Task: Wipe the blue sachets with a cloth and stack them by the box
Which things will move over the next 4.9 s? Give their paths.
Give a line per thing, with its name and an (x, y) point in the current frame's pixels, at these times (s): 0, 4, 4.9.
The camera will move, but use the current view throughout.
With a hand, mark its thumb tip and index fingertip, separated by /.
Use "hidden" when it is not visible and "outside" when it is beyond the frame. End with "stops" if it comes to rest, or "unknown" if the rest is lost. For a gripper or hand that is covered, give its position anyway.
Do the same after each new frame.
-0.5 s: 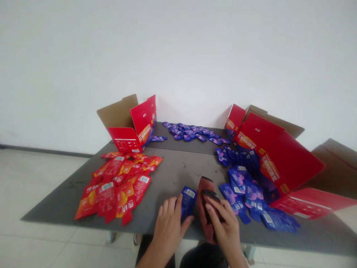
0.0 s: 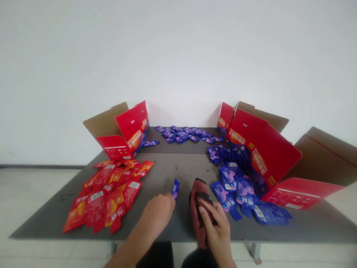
blue sachet: (175, 190) (180, 205) (179, 190)
reddish-brown cloth with black trim: (200, 209) (206, 207) (174, 205)
left hand: (171, 198)/(171, 205) (179, 238)/(182, 223) (180, 241)/(182, 230)
right hand: (202, 210)/(199, 200) (206, 200)/(205, 191) (174, 202)/(171, 199)

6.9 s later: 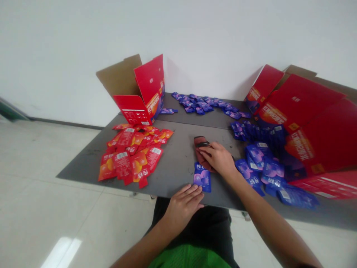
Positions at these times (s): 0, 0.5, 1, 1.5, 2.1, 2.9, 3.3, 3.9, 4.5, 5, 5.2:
blue sachet: (202, 177) (203, 177) (202, 177) (203, 177) (202, 177) (202, 175) (198, 175) (197, 177) (194, 186) stops
reddish-brown cloth with black trim: (203, 152) (203, 151) (204, 152) (205, 152) (229, 192) (232, 191) (227, 171) (201, 154) (195, 164) (195, 164) (192, 169)
left hand: (204, 205)/(204, 196) (204, 205)/(205, 196) (204, 205)/(205, 196) (205, 206)/(205, 196) (209, 166)/(201, 156) (202, 191)/(209, 188) (208, 220)/(210, 203) (194, 207)/(205, 204) stops
right hand: (202, 156)/(199, 152) (202, 153)/(199, 149) (203, 154)/(200, 151) (205, 155)/(202, 151) (230, 192)/(228, 183) (232, 192)/(231, 183) (228, 171)/(225, 161) (201, 158)/(197, 154) (194, 170)/(190, 165) (194, 168)/(190, 163) (192, 170)/(188, 166)

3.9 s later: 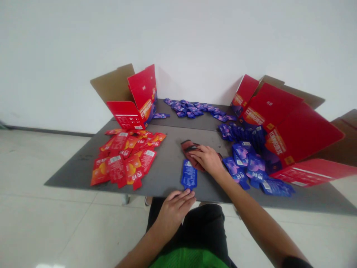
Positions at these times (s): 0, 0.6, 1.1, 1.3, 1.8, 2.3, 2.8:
blue sachet: (189, 175) (186, 183) (186, 183) (186, 185) (186, 185) (186, 191) (189, 174)
reddish-brown cloth with black trim: (192, 153) (186, 163) (187, 163) (185, 168) (184, 166) (183, 172) (209, 172)
left hand: (187, 203)/(197, 200) (186, 202)/(195, 200) (186, 202)/(196, 200) (186, 201)/(196, 200) (185, 201)/(195, 200) (185, 201)/(195, 200) (190, 184)/(189, 177)
right hand: (192, 157)/(188, 154) (186, 168)/(182, 164) (186, 167)/(183, 162) (184, 169)/(181, 165) (183, 167)/(180, 164) (183, 171)/(179, 167) (211, 172)/(207, 163)

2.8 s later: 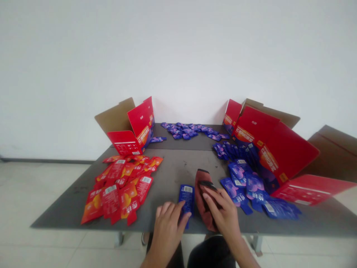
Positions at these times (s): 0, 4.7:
reddish-brown cloth with black trim: (205, 197) (217, 209)
left hand: (187, 214)/(186, 204) (201, 227)/(195, 208)
right hand: (207, 197)/(203, 188) (223, 215)/(217, 208)

